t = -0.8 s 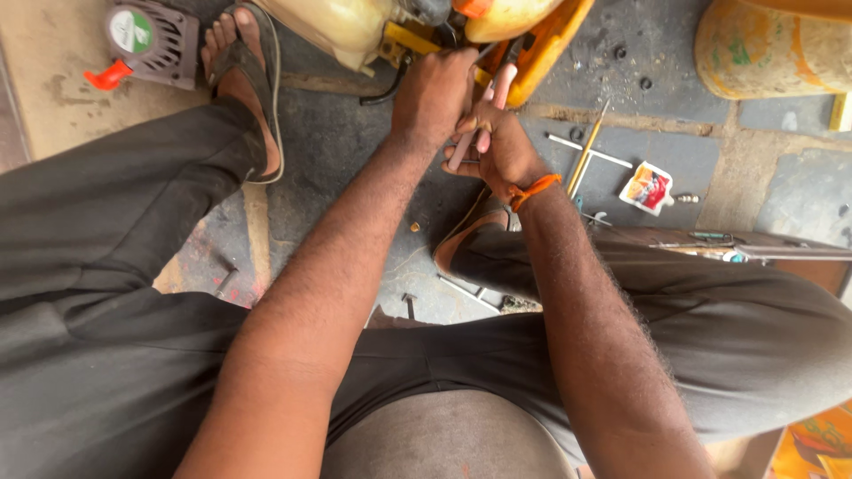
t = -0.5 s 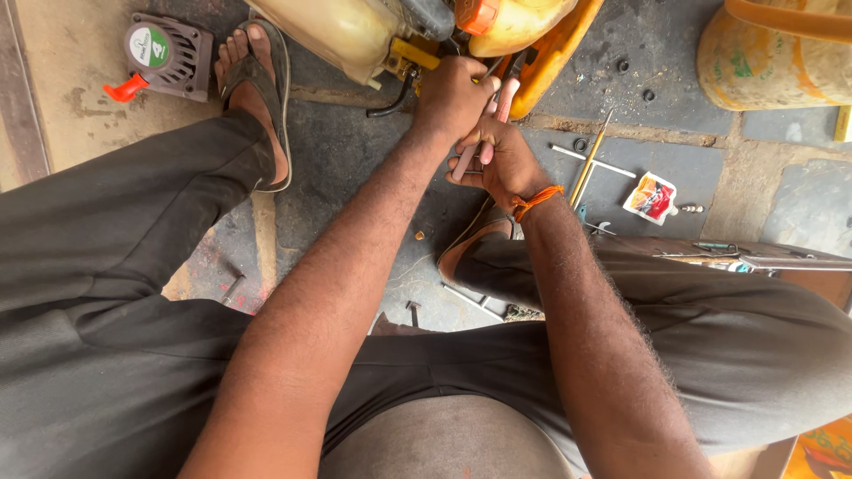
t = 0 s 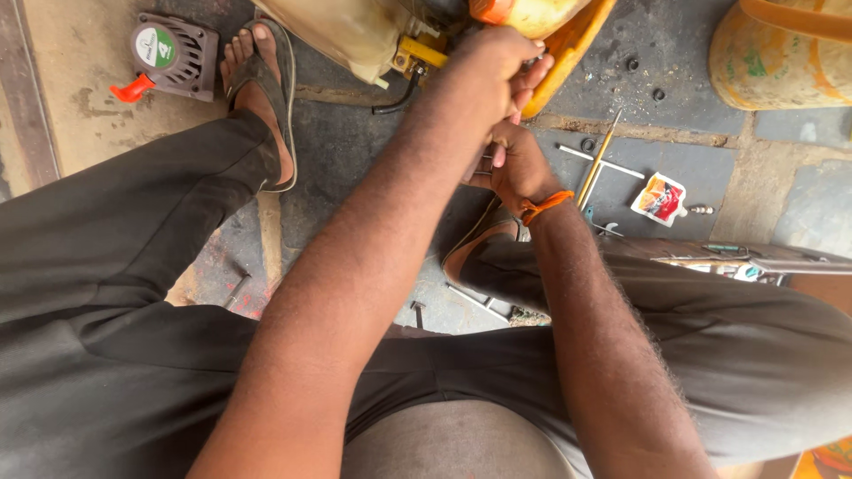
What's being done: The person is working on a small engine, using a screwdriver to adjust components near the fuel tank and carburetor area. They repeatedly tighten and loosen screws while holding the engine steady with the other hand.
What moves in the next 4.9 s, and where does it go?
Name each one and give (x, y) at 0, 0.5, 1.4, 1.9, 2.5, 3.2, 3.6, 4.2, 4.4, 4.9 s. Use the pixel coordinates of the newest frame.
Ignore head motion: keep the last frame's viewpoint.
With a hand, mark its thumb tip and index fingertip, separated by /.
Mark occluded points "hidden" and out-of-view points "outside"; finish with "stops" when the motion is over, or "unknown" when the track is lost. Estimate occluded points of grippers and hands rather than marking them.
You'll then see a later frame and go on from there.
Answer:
small metal wrench: (493, 71) (490, 70) (478, 86) (498, 77) (523, 66) (495, 77) (482, 82) (494, 74) hidden hidden
left hand: (545, 39)/(539, 51) (497, 71)/(495, 97) (490, 92)/(496, 70) (496, 77)/(503, 56) (541, 42)/(545, 63) (470, 89)/(469, 88) (482, 95)/(474, 97) (494, 99)/(484, 82) (504, 99)/(497, 86) (519, 60)/(510, 83)
right hand: (482, 128)/(477, 136) (476, 124)/(466, 136) (478, 134)/(478, 143) (475, 130)/(468, 137) (478, 122)/(461, 128) (476, 122)/(468, 138) (476, 126)/(480, 142) (480, 125)/(468, 138) (477, 127)/(470, 137) (471, 125)/(463, 133)

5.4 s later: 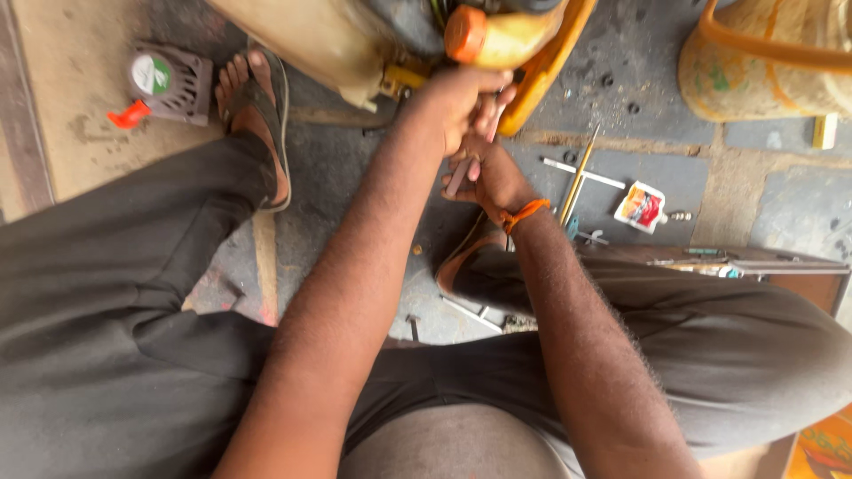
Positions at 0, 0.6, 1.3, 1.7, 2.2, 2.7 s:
small metal wrench: hidden (467, 91) (471, 91) (475, 83) (467, 108) (479, 89)
left hand: (515, 69)/(515, 80) (472, 101)/(471, 112) (464, 102)/(462, 104) (481, 84)/(479, 81) (475, 118)/(474, 90) (492, 99)/(488, 90)

